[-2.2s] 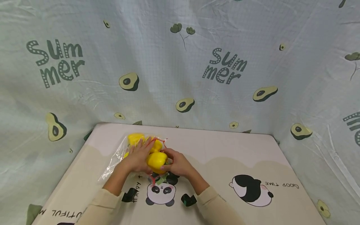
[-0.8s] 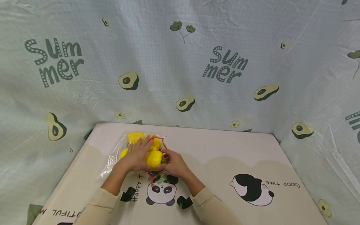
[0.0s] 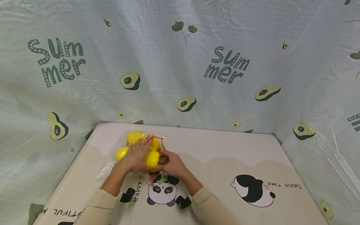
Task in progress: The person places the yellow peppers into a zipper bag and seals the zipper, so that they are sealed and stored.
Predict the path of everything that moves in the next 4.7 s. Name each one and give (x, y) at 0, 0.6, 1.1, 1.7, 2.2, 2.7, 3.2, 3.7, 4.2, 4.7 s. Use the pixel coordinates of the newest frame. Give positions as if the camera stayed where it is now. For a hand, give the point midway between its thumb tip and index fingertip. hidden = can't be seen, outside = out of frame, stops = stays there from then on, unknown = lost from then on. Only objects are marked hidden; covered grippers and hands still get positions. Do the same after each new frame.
yellow bell pepper: (153, 159) (151, 159) (149, 159) (148, 159) (146, 159) stops
right hand: (154, 160) (153, 160) (151, 159) (150, 159) (149, 158) (147, 158) (148, 157) (165, 140) (164, 134) (165, 133)

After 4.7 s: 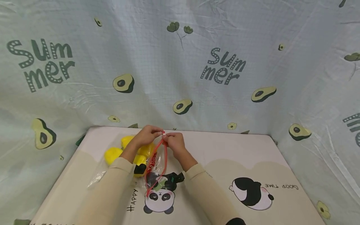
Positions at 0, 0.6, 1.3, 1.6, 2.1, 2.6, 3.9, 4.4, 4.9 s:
yellow bell pepper: (138, 165) (138, 165) (138, 165) (138, 165) (140, 167) (143, 166) (145, 166) stops

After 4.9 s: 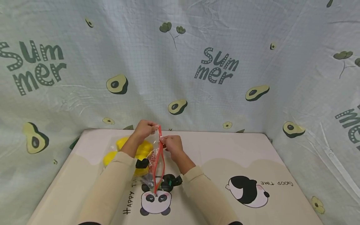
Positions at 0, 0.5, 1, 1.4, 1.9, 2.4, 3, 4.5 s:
right hand: (158, 139) (158, 141) (158, 141) (158, 142) (158, 143) (158, 145) (158, 146) (158, 149)

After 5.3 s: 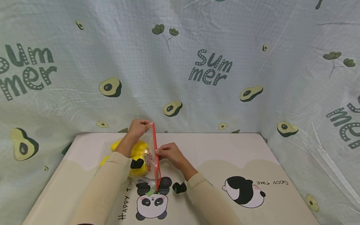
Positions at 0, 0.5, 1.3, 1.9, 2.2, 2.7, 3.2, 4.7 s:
right hand: (153, 152) (154, 152) (155, 155) (155, 158) (154, 160) (155, 162) (156, 165) (157, 176)

